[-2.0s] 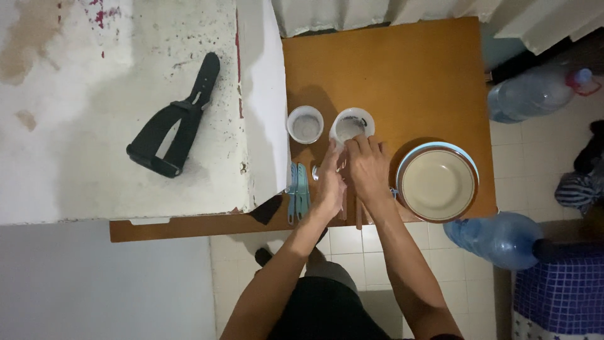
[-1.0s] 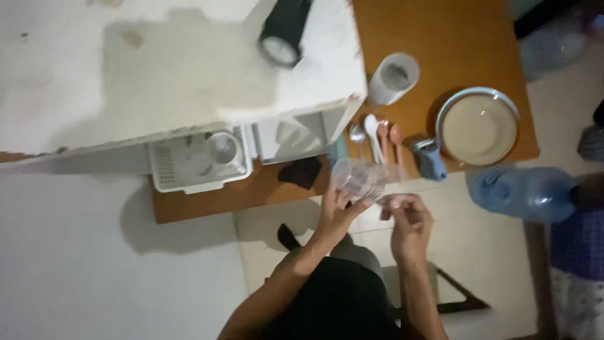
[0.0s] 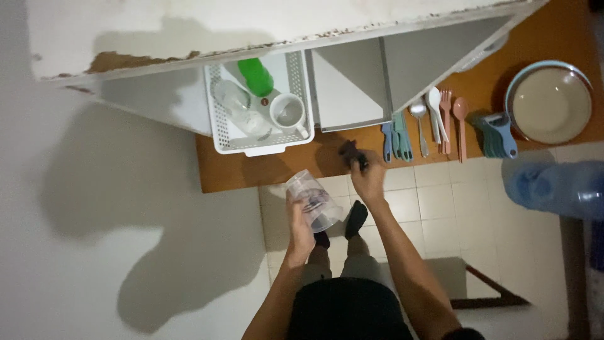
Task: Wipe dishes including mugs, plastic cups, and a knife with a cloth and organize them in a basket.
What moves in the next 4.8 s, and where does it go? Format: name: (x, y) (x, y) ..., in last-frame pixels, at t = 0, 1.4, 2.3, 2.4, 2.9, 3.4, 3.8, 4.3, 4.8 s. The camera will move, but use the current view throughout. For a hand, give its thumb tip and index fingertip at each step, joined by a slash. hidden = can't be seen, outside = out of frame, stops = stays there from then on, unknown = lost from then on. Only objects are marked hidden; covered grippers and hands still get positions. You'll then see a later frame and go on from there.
clear plastic cup with black print: (313, 201) (316, 205) (313, 196) (333, 214) (333, 197) (343, 206) (337, 210) (345, 203) (326, 189)
black cloth: (353, 154) (332, 189) (334, 185) (355, 189) (346, 176) (358, 181) (342, 179) (364, 177) (366, 193)
left hand: (298, 201)/(296, 183) (304, 201)/(308, 177) (308, 192)/(319, 178) (315, 204)/(329, 171) (331, 192)/(324, 172) (362, 216)/(342, 179) (333, 198)/(329, 178) (325, 187)/(335, 175) (298, 174)/(326, 176)
right hand: (357, 161)/(358, 152) (337, 225)/(332, 200) (348, 225)/(331, 202) (360, 209)/(347, 182) (358, 209)/(351, 179) (384, 207)/(367, 188) (372, 226)/(354, 217) (369, 201)/(367, 173) (376, 208)/(360, 189)

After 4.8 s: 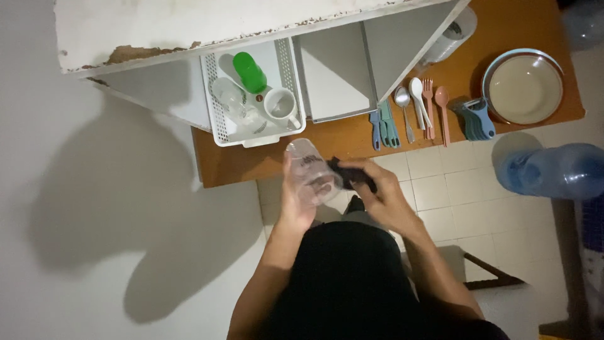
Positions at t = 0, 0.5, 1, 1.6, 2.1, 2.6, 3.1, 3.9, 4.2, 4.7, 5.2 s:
clear plastic cup with black print: (313, 172) (320, 182) (310, 197) (325, 189) (328, 196) (324, 189) (288, 170) (320, 195) (321, 181) (347, 207) (348, 177)
black cloth: (351, 175) (322, 172) (315, 186) (324, 176) (328, 184) (325, 186) (338, 208) (342, 168) (340, 166) (368, 164) (354, 171)
left hand: (287, 157)/(314, 161) (299, 162)/(327, 161) (296, 176)/(298, 145) (313, 185)/(321, 157) (311, 183)/(326, 156) (308, 173)/(327, 152) (293, 162)/(275, 151) (307, 184)/(310, 150) (317, 178)/(318, 159) (328, 184)/(346, 181) (328, 175)/(326, 162)
right hand: (359, 183)/(343, 165) (319, 202)/(310, 182) (320, 201)/(317, 170) (328, 202)/(324, 161) (329, 206)/(325, 175) (331, 204)/(327, 176) (351, 219)/(346, 195) (347, 168)/(335, 157) (337, 194)/(340, 160) (377, 161)/(368, 159) (362, 180)/(360, 155)

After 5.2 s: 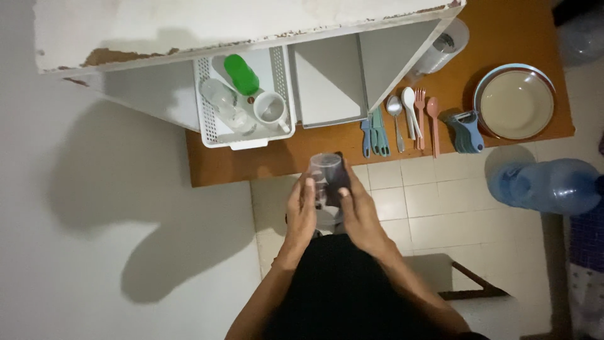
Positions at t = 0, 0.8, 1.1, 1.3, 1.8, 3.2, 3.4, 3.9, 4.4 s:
clear plastic cup with black print: (326, 189) (315, 203) (298, 194) (292, 187) (284, 159) (245, 137) (241, 116) stops
black cloth: (338, 179) (329, 139) (330, 142) (338, 143) stops
white plastic basket: (244, 97) (244, 97) (244, 97) (244, 97) (244, 97) (248, 113) (250, 108) (246, 102) (253, 106)
left hand: (311, 183)/(312, 169) (310, 192)/(309, 189) (288, 186)/(288, 177) (277, 180)/(280, 168) (236, 144)/(249, 143) (248, 161)/(252, 165) (247, 151)/(250, 154) (234, 133)/(243, 134) (285, 160)/(290, 156)
right hand: (346, 189)/(344, 163) (329, 148)/(335, 129) (325, 154)/(331, 133) (314, 164)/(315, 153) (265, 168)/(290, 132) (224, 134)/(236, 111) (242, 158)/(247, 140) (253, 167)/(256, 153) (310, 154)/(315, 141)

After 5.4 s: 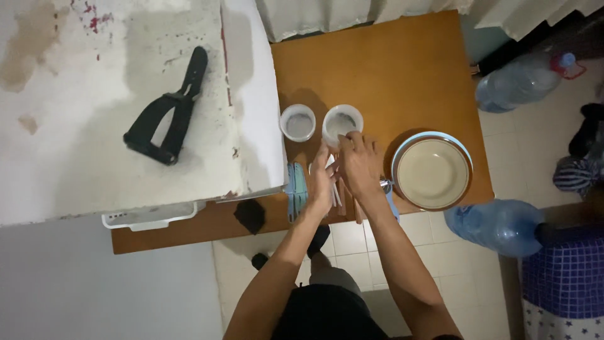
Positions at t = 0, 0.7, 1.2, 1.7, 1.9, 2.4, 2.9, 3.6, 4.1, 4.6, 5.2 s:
clear plastic cup with black print: (343, 126) (367, 141) (220, 257) (145, 289) (151, 289) (167, 301) (127, 334) (131, 311) (121, 334) (134, 312) (136, 327)
black cloth: (250, 215) (250, 215) (250, 215) (233, 210) (223, 234) (185, 286) (168, 303) (167, 281) (186, 285) (171, 298) (157, 311)
left hand: (323, 149)/(328, 142) (322, 168)/(323, 155) (218, 271)/(205, 249) (151, 291)/(145, 271) (149, 290)/(142, 267) (153, 313)/(175, 271) outside/(124, 282) (98, 298)/(125, 275) (80, 332)/(135, 289) (113, 323)/(145, 283) (156, 339)/(134, 298)
right hand: (343, 156)/(342, 138) (374, 167)/(378, 162) (255, 257)/(254, 255) (224, 226)/(223, 211) (210, 239)/(208, 229) (175, 311)/(172, 301) outside/(145, 320) (138, 303)/(145, 283) (161, 307)/(160, 289) (148, 325)/(148, 293) outside/(113, 332)

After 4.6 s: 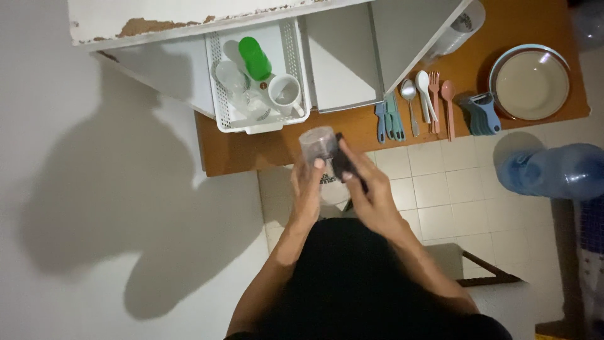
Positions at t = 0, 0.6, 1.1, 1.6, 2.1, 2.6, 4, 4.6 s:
clear plastic cup with black print: (325, 164) (332, 175) (338, 188) (333, 179) (334, 169) (313, 155) (319, 170) (327, 165)
black cloth: (344, 163) (351, 160) (355, 160) (354, 166) (350, 155) (340, 171) (325, 168) (327, 178)
left hand: (320, 163)/(322, 146) (352, 186)/(332, 145) (351, 196)/(338, 152) (322, 175)/(328, 145) (317, 161)/(337, 157) (284, 154)/(299, 141) (313, 156)/(328, 147) (318, 159)/(335, 141)
right hand: (349, 170)/(347, 139) (364, 169)/(349, 150) (361, 163)/(361, 147) (356, 180)/(352, 153) (354, 172)/(348, 142) (352, 192)/(337, 176) (321, 206)/(308, 178) (326, 194)/(324, 166)

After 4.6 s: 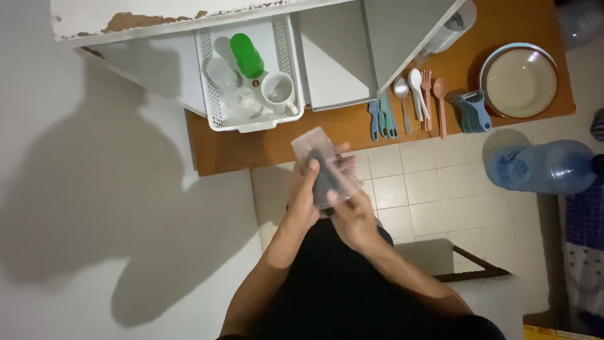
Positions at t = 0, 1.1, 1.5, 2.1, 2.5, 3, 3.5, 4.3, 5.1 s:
clear plastic cup with black print: (326, 167) (309, 162) (325, 168) (324, 195) (325, 192) (315, 184) (317, 154) (272, 102) (263, 132)
black cloth: (325, 179) (330, 158) (336, 149) (346, 154) (356, 143) (346, 116) stops
white plastic basket: (249, 75) (249, 75) (249, 75) (249, 75) (249, 75) (249, 75) (249, 75) (267, 91) (260, 100)
left hand: (316, 161)/(332, 142) (313, 159)/(296, 140) (305, 151)/(307, 136) (315, 163)/(354, 183) (322, 168)/(322, 168) (325, 170)/(309, 160) (286, 157)/(276, 137) (253, 130)/(256, 129) (250, 148)/(256, 146)
right hand: (324, 196)/(322, 168) (340, 184)/(337, 157) (345, 161)/(338, 140) (357, 158)/(350, 144) (362, 142)/(355, 129) (343, 133)/(342, 124) (296, 149)/(306, 119) (222, 95)/(238, 60) (223, 119)/(223, 94)

